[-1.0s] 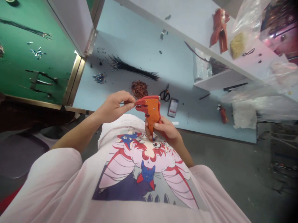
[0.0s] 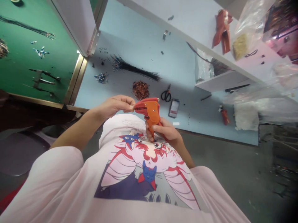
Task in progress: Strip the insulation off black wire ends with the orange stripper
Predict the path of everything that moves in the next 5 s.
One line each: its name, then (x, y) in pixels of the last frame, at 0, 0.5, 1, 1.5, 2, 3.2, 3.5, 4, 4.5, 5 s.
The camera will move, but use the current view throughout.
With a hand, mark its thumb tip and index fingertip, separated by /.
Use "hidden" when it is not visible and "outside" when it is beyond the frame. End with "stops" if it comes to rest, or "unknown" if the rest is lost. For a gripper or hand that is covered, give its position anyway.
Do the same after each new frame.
orange wire stripper: (152, 112) (153, 111) (152, 112) (152, 111) (153, 111) (157, 106) (156, 107) (157, 106) (157, 109) (156, 109)
short black wire: (130, 106) (130, 106) (129, 107) (127, 107) (128, 105) (135, 96) (134, 99) (130, 103) stops
left hand: (133, 108)/(130, 111) (134, 106)/(135, 107) (135, 108)/(132, 112) (132, 108)/(133, 109) (136, 107)/(132, 110) (134, 98)/(136, 98) (136, 99)/(137, 101) (135, 100)/(138, 100) (136, 102)/(137, 102) (136, 104)/(135, 107)
right hand: (152, 127)/(147, 128) (152, 125)/(149, 126) (152, 127)/(147, 128) (150, 125)/(149, 128) (152, 125)/(149, 125) (155, 122)/(146, 117) (154, 122)/(146, 119) (154, 122)/(147, 121) (154, 124)/(150, 125) (155, 125)/(149, 125)

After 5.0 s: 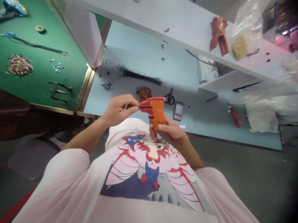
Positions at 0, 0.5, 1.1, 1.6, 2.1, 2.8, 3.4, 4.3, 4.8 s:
right hand: (157, 127)/(152, 127) (156, 128)/(151, 129) (154, 127)/(150, 128) (156, 127)/(150, 127) (156, 128)/(148, 127) (151, 126)/(150, 129) (156, 125)/(149, 126) (152, 125)/(152, 128) (155, 126)/(150, 127)

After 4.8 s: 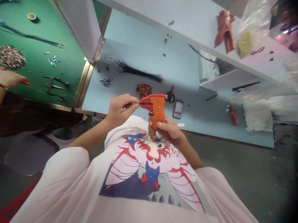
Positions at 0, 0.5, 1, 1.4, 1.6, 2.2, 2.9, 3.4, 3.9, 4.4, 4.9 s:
orange wire stripper: (158, 110) (156, 110) (155, 111) (156, 111) (156, 111) (164, 107) (149, 102) (164, 107) (164, 110) (164, 112) (164, 108)
short black wire: (132, 103) (130, 104) (131, 105) (132, 107) (132, 108) (131, 103) (131, 97) (139, 98) (140, 104) (140, 105) (140, 106)
left hand: (139, 105)/(139, 107) (138, 106)/(137, 108) (137, 106)/(139, 106) (137, 106)/(139, 107) (137, 106)/(138, 107) (134, 104)/(135, 104) (133, 100)/(131, 100) (142, 99)/(143, 99) (144, 104)/(146, 103) stops
right hand: (157, 124)/(152, 125) (157, 126)/(151, 127) (153, 125)/(153, 129) (157, 125)/(150, 126) (156, 125)/(150, 127) (163, 121)/(153, 117) (147, 111)/(145, 107) (161, 123)/(151, 114) (160, 129)/(153, 121) (160, 128)/(154, 124) (160, 125)/(156, 125)

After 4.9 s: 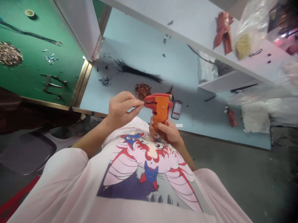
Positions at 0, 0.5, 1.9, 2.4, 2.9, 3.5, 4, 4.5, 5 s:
orange wire stripper: (162, 108) (164, 111) (136, 111) (136, 111) (136, 111) (135, 109) (146, 99) (175, 98) (177, 98)
short black wire: (137, 106) (136, 103) (137, 105) (118, 98) (128, 96) (126, 91) (122, 88) (139, 97) (144, 103)
left hand: (142, 106)/(142, 105) (139, 104)/(140, 102) (139, 104)/(136, 107) (121, 100)/(119, 101) (129, 96)/(127, 98) (129, 93)/(126, 96) (126, 92)/(123, 92) (136, 98)/(137, 97) (143, 106)/(149, 105)
right hand: (158, 125)/(153, 125) (162, 132)/(152, 124) (144, 106)/(142, 103) (154, 92)/(152, 93) (145, 106)/(143, 107) (137, 117)/(139, 109) (143, 108)/(140, 106) (158, 113)/(144, 107) (160, 119)/(145, 114)

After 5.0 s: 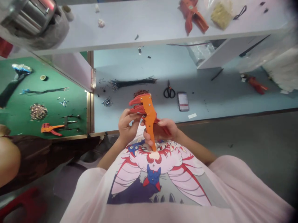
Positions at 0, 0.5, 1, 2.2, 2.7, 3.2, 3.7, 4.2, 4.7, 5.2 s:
orange wire stripper: (149, 113) (146, 113) (144, 109) (146, 104) (133, 117) (137, 116) (142, 123) (139, 123) (144, 119) (142, 120)
short black wire: (139, 115) (140, 115) (141, 114) (130, 108) (125, 114) hidden hidden hidden hidden hidden
left hand: (138, 118)/(143, 116) (139, 118)/(145, 116) (139, 117)/(144, 115) (130, 110)/(130, 107) (127, 115)/(125, 113) (130, 114)/(128, 114) (144, 119)/(146, 117) (141, 120)/(144, 120) (140, 117)/(142, 119) (140, 116)/(140, 118)
right hand: (158, 124)/(143, 125) (158, 124)/(145, 125) (151, 118)/(147, 127) (146, 115)/(148, 114) (137, 124)/(137, 123) (143, 119)/(142, 114) (143, 120)/(141, 117) (143, 120)/(140, 121) (144, 116)/(143, 119) (143, 115)/(141, 118)

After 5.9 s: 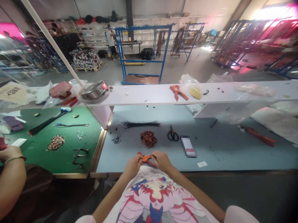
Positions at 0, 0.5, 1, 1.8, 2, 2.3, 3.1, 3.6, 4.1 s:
orange wire stripper: (147, 159) (144, 159) (147, 160) (143, 159) (144, 159) (147, 155) (159, 153) stops
short black wire: hidden hidden hidden (129, 151) (131, 148) (133, 149) (141, 149) (143, 151) (142, 152)
left hand: (141, 160)/(143, 162) (141, 161)/(141, 162) (145, 158)/(146, 160) (130, 150)/(128, 152) (132, 149)/(130, 151) (134, 150)/(133, 152) (141, 151)/(141, 151) (143, 152)/(144, 152) (143, 152)/(144, 152)
right hand: (152, 156)/(152, 159) (148, 161)/(145, 162) (149, 158)/(147, 160) (149, 161)/(149, 156) (148, 163)/(148, 156) (150, 160)/(150, 159) (162, 164)/(154, 166) (162, 165)/(154, 169) (160, 165)/(157, 171)

